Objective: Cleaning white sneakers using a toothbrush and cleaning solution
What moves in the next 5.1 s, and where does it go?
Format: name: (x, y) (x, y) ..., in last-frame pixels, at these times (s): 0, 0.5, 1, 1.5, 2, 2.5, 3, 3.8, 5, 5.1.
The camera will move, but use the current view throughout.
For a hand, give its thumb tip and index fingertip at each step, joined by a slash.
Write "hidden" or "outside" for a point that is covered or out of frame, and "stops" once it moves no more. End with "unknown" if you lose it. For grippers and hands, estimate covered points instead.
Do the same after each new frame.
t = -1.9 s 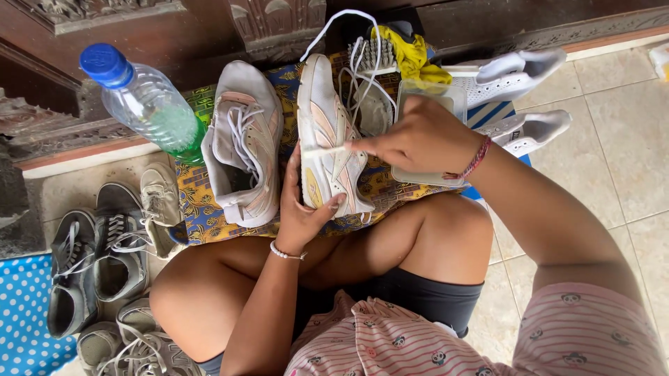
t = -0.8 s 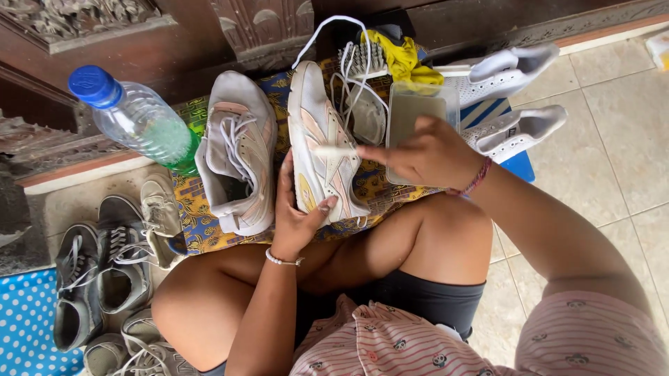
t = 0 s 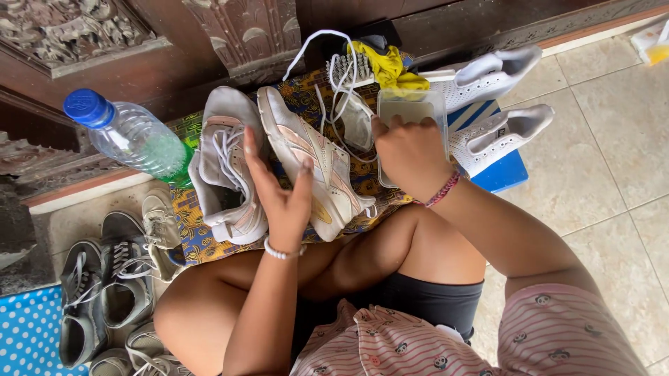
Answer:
unlaced white and pink sneaker: (311, 162) (312, 166) (309, 167) (307, 179) stops
white and green toothbrush: (363, 150) (373, 147) (396, 159) (321, 161) (328, 156) (314, 139) (307, 191) (306, 182) (318, 164) (315, 184)
left hand: (307, 163)/(246, 130) (304, 149)/(255, 101) (301, 158)/(247, 112) (308, 179)/(256, 132) (316, 183)/(270, 131) (317, 183)/(269, 135) (322, 188)/(274, 140) (327, 202)/(270, 139) (310, 191)/(267, 139) (303, 189)/(271, 133)
right hand: (386, 140)/(381, 132) (388, 156)/(374, 151) (421, 169)/(397, 150) (347, 169)/(323, 163) (347, 158)/(329, 158) (331, 139)/(308, 138) (320, 186)/(296, 194) (322, 176)/(294, 183) (329, 163)/(303, 162) (331, 177)/(304, 184)

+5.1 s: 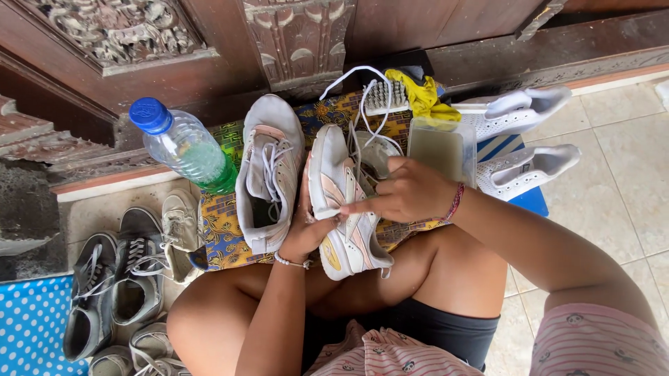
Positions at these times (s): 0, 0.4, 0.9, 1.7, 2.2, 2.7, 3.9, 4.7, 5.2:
white and green toothbrush: (352, 208) (365, 197) (338, 197) (349, 164) (345, 203) (344, 202) (348, 163) (342, 205) (358, 174)
left hand: (338, 210)/(312, 153) (338, 214)/(306, 166) (338, 214)/(324, 175) (344, 211)/(313, 163) (344, 213)/(337, 185) (342, 210)/(328, 178) (348, 211)/(317, 165) (343, 210)/(323, 173) (332, 211)/(314, 169)
right hand: (369, 202)/(342, 207) (378, 193)/(354, 196) (354, 195)/(325, 193) (359, 167)/(332, 156) (357, 198)/(330, 197) (357, 201)/(329, 199) (360, 168)/(332, 161) (357, 204)/(327, 201) (370, 177)/(343, 168)

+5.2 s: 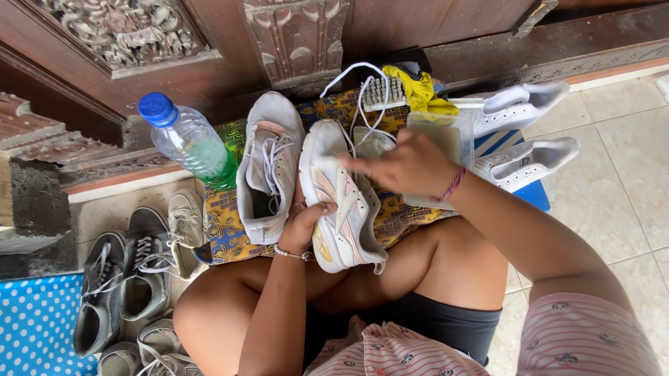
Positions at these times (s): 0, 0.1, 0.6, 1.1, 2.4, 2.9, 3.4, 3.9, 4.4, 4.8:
white and green toothbrush: (355, 165) (363, 137) (363, 139) (364, 131) (360, 186) (359, 177) (366, 199) (358, 245) (353, 246) (355, 250)
left hand: (332, 203)/(314, 164) (330, 202)/(314, 165) (320, 202)/(324, 183) (325, 205)/(325, 187) (325, 212)/(308, 170) (327, 209)/(311, 170) (318, 196)/(306, 171) (316, 194)/(306, 169) (306, 184)/(304, 158) (308, 187)/(306, 161)
right hand: (367, 168)/(341, 160) (377, 142)/(350, 132) (375, 142)/(350, 135) (376, 138)/(351, 127) (374, 184)/(345, 181) (375, 179)/(346, 173) (382, 200)/(354, 197) (374, 243)/(344, 249) (365, 242)/(334, 246) (369, 250)/(343, 250)

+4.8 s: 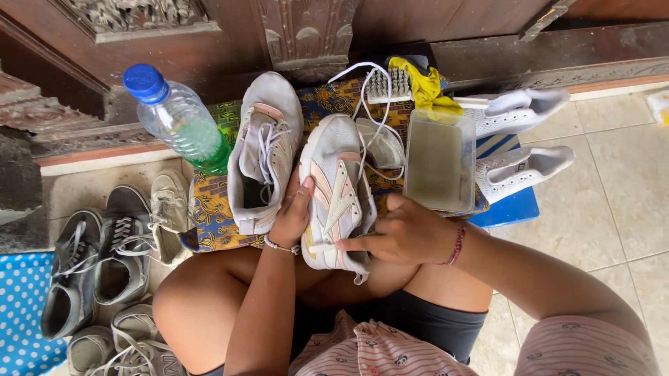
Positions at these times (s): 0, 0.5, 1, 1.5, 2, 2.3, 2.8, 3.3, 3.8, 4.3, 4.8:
unlaced white and pink sneaker: (336, 195) (336, 194) (336, 194) (337, 193) (339, 195) (339, 194) (337, 193) (334, 191) (343, 194) (359, 219) (353, 195)
white and green toothbrush: (352, 244) (361, 234) (364, 221) (357, 197) (369, 211) (392, 198) (352, 191) (346, 169) (449, 169) (422, 161) hidden
left hand: (306, 176)/(305, 148) (305, 173)/(303, 147) (303, 174)/(299, 150) (304, 176)/(300, 152) (301, 180)/(298, 156) (310, 185)/(299, 157) (327, 185)/(307, 150) (316, 172)/(302, 145) (331, 187)/(308, 156) (345, 217)/(316, 186) (310, 163)/(302, 142)
right hand: (367, 246)/(340, 244) (378, 237)/(349, 235) (384, 237)/(350, 216) (376, 216)/(347, 190) (376, 235)/(364, 210) (405, 232)/(384, 184) (367, 224)/(346, 180) (357, 201)/(341, 160) (452, 199)/(448, 165) (431, 175)/(426, 160) (423, 164)/(417, 158)

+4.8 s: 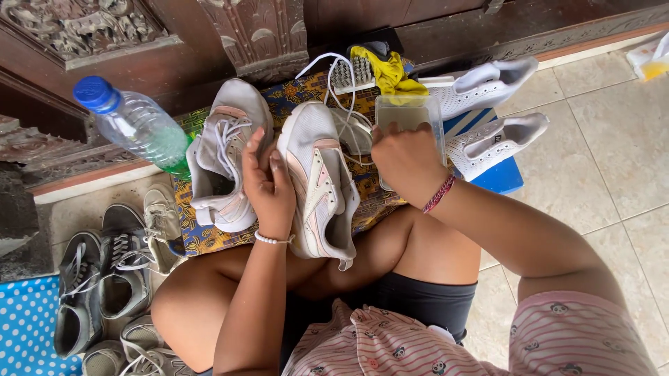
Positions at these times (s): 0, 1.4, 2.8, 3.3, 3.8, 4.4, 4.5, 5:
unlaced white and pink sneaker: (318, 182) (304, 152) (304, 139) (307, 148) (321, 150) (309, 133) (314, 137) (305, 134)
white and green toothbrush: hidden (368, 138) (365, 151) (363, 160) (361, 147) (370, 135) (386, 136) (343, 176)
left hand: (273, 156)/(261, 137) (291, 169)/(296, 124) (281, 154)/(297, 152) (315, 175)/(310, 157) (307, 180)/(318, 163) (290, 161)/(297, 143) (297, 174)/(305, 155) (294, 188)/(300, 157)
right hand: (385, 144)/(379, 139) (379, 146)/(385, 152) (385, 162)/(366, 158) (378, 166)/(362, 154) (374, 160)/(357, 142) (384, 144)/(359, 125) (401, 149)/(380, 124) (365, 175)/(331, 177)

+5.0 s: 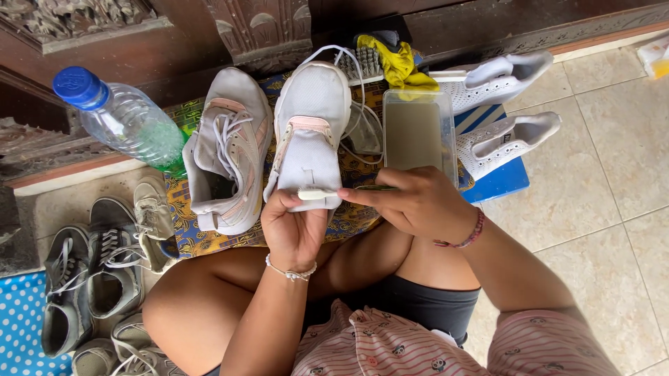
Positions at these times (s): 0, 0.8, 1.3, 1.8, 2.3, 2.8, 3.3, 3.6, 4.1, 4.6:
unlaced white and pink sneaker: (309, 139) (304, 138) (315, 146) (315, 150) (312, 152) (319, 150) (312, 151) stops
white and green toothbrush: (353, 192) (364, 206) (342, 187) (348, 158) (335, 205) (357, 181) (339, 209) (342, 185) (343, 170) (352, 181)
left hand: (296, 198)/(304, 164) (287, 188)/(289, 148) (304, 204)/(302, 159) (298, 200)/(300, 153) (276, 170)/(296, 153) (294, 171)/(310, 156) (284, 168)/(302, 155) (284, 162)/(297, 148) (286, 164)/(303, 150) (293, 167)/(303, 152)
right hand: (377, 191)/(341, 193) (389, 199)/(360, 208) (366, 184)/(336, 191) (367, 169)/(346, 166) (358, 203)/(326, 207) (383, 180)/(348, 182) (359, 206)/(326, 210) (366, 184)/(330, 186) (364, 175)/(337, 171) (376, 178)/(340, 177)

